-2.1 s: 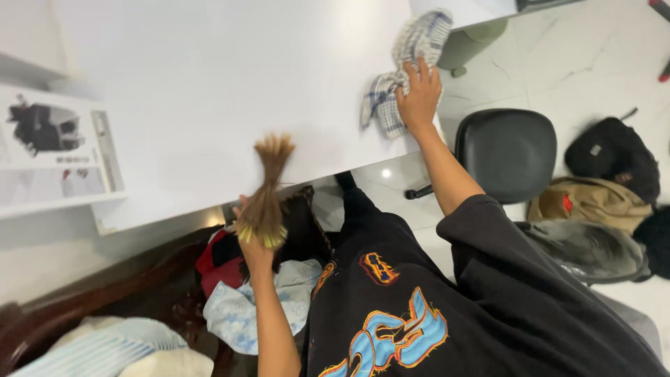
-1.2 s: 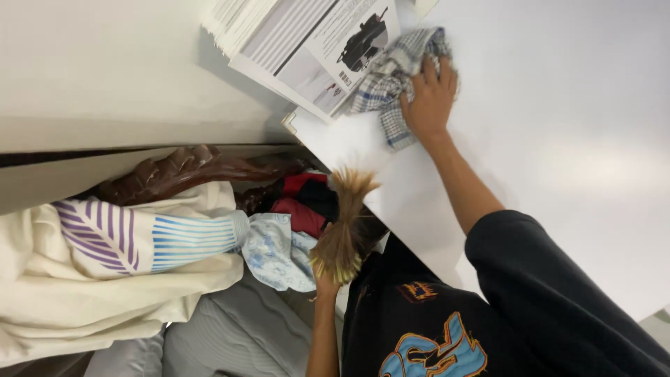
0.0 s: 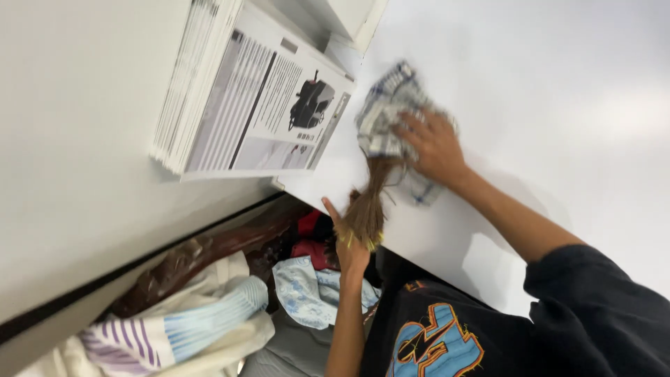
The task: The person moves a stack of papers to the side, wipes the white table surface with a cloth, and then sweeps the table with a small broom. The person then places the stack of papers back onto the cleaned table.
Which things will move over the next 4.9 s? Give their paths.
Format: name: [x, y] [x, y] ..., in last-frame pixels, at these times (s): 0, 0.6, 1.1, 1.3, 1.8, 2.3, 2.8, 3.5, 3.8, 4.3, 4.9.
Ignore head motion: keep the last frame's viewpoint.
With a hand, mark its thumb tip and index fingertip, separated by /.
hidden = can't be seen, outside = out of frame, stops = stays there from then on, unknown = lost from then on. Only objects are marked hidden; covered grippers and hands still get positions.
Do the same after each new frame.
checkered cloth: [400, 128] [272, 194] [453, 161] [467, 224] [622, 267] outside outside [646, 169] [657, 192] [591, 259] [371, 235]
small brown hand broom: [365, 215] [341, 328] [321, 330] [324, 300] [373, 291] [480, 255] [463, 203] [456, 220] [451, 224] [412, 297] [350, 349]
left hand: [370, 228]/[323, 207] [319, 340]/[312, 327] [315, 333]/[310, 321] [328, 317]/[324, 304] [377, 306]/[371, 294] [481, 260]/[479, 243] [469, 212]/[456, 189] [463, 222]/[450, 200] [461, 222]/[451, 199] [412, 306]/[407, 296] [365, 360]/[349, 354]
right hand: [405, 150]/[398, 128] [279, 217]/[262, 200] [437, 188]/[444, 171] [469, 238]/[475, 219] [593, 275]/[624, 262] [633, 221]/[669, 201] outside [647, 176]/[668, 151] [622, 222]/[647, 195] [572, 265]/[589, 251] [394, 260]/[377, 245]

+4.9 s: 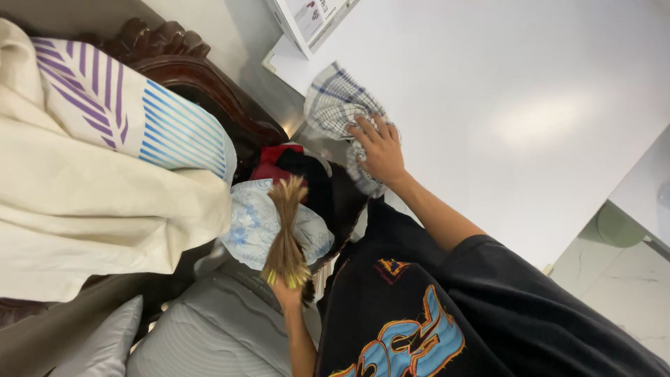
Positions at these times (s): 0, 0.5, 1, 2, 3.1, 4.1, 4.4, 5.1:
checkered cloth: [348, 120] [346, 104] outside [361, 117] [555, 190] [537, 27] [597, 77] [571, 158]
small brown hand broom: [287, 253] [328, 175] [390, 111] [333, 244] [296, 250] [410, 122] [405, 121] [402, 123]
left hand: [299, 268]/[284, 258] [332, 189]/[325, 174] [387, 115]/[367, 87] [319, 239]/[329, 225] [289, 244]/[294, 235] [386, 115]/[392, 97] [385, 114]/[388, 97] [399, 123]/[390, 103]
right hand: [361, 156]/[351, 130] [376, 101]/[379, 77] outside [363, 124]/[353, 98] [551, 205]/[578, 190] [572, 31]/[598, 3] [636, 66]/outside [609, 174]/[637, 156]

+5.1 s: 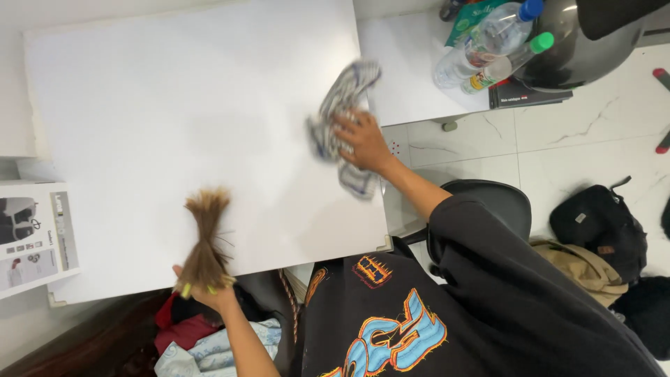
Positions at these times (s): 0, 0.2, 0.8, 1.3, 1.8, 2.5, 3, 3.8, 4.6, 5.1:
checkered cloth: [343, 124] [358, 130] [424, 70] stops
small brown hand broom: [205, 262] [242, 294] [273, 256] [267, 199] [208, 193] [257, 290] [399, 169] [371, 88] [114, 117] [151, 177]
left hand: [200, 268]/[181, 264] [237, 294]/[225, 285] [267, 269]/[265, 252] [218, 311]/[207, 293] outside [198, 366]/[196, 351] [217, 291]/[196, 272] [246, 269]/[210, 253] [247, 286]/[214, 272] [243, 291]/[215, 274]
right hand: [346, 140]/[340, 119] [367, 149]/[359, 130] [320, 257]/[296, 236] [312, 211]/[288, 198] [237, 235]/[230, 227] [286, 283]/[266, 275] [402, 211]/[397, 199] [386, 132]/[376, 125] [159, 109]/[141, 111] [169, 164]/[161, 164]

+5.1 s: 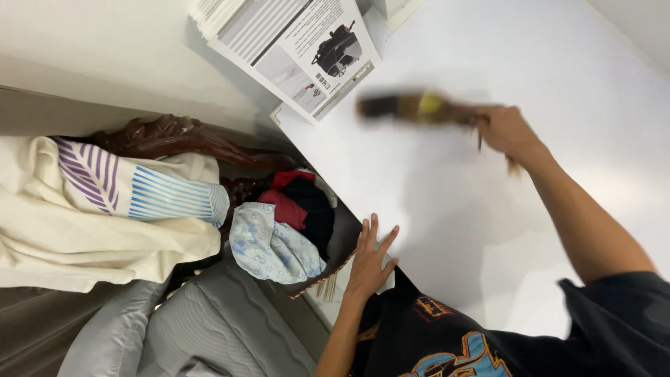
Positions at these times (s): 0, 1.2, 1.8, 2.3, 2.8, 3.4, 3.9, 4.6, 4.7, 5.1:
small brown hand broom: [429, 108] [462, 255] [665, 228] [647, 228] [371, 294] [428, 183] [459, 159] stops
stack of printed papers: [293, 47] [293, 47] [293, 47] [293, 47] [293, 47] [293, 47] [374, 0] [624, 240] [641, 282] [573, 268]
left hand: [397, 259]/[398, 227] [400, 249]/[418, 222] [415, 250]/[426, 226] [413, 254]/[418, 236] [374, 306]/[358, 287] [339, 113]/[290, 83] [359, 24]/[319, 15] [556, 227]/[540, 176] [602, 270]/[611, 228] [555, 264]/[571, 236]
right hand: [474, 126]/[463, 117] [516, 271]/[507, 256] [632, 271]/[638, 248] [613, 279]/[618, 254] [413, 286]/[398, 272] [462, 228]/[470, 203] [534, 322]/[549, 309] [621, 286]/outside [624, 302]/outside [597, 315]/[642, 318]

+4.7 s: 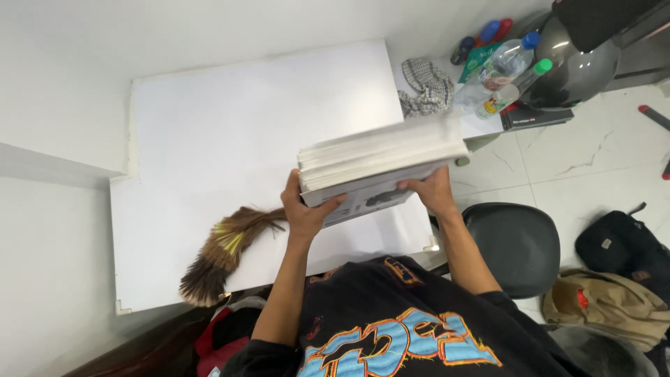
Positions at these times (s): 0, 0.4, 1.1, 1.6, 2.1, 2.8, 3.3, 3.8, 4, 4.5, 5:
stack of printed papers: [379, 168] [369, 191] [377, 201] [372, 190] [371, 187] [383, 190] [372, 169] [370, 207] [370, 203] [366, 184] [362, 181]
left hand: [342, 194]/[317, 172] [347, 210]/[334, 186] [313, 196]/[312, 185] [317, 192]/[322, 179] [320, 194]/[330, 178] [319, 191]/[331, 172] [331, 156]/[321, 146] [330, 184]/[321, 190] [330, 192]/[325, 191] [333, 177]/[319, 167] [332, 177]/[312, 158]
right hand: [396, 182]/[410, 155] [403, 202]/[417, 176] [411, 213]/[422, 170] [441, 201]/[473, 144] [341, 180]/[344, 152] [402, 206]/[415, 166] [410, 170]/[419, 150] [406, 191]/[402, 192] [403, 185]/[399, 190] [400, 171]/[398, 168] [398, 176]/[407, 156]

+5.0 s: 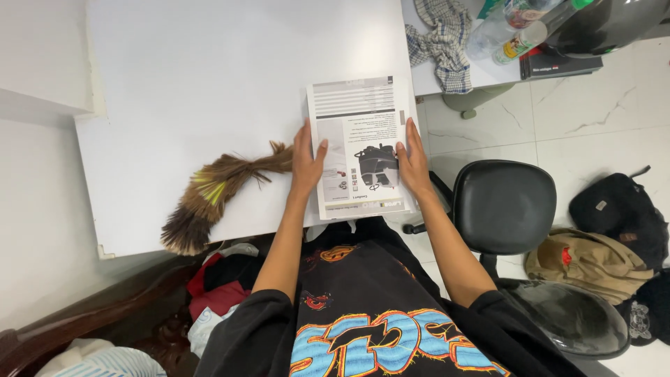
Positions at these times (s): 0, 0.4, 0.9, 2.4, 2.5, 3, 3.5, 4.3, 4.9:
stack of printed papers: [359, 147] [360, 154] [362, 151] [359, 34] [362, 48] [363, 68] [361, 56] [356, 47] [362, 47]
left hand: [325, 140]/[303, 117] [341, 220]/[322, 169] [321, 211]/[337, 181] [312, 34]/[296, 13] [322, 24]/[302, 3] [327, 33]/[302, 14] [328, 32]/[310, 8] [330, 30]/outside [332, 30]/outside
right hand: [398, 141]/[410, 118] [387, 223]/[399, 174] [403, 212]/[398, 178] [430, 11]/outside outside [423, 5]/[414, 10] [393, 21]/[392, 11] [362, 34]/outside outside

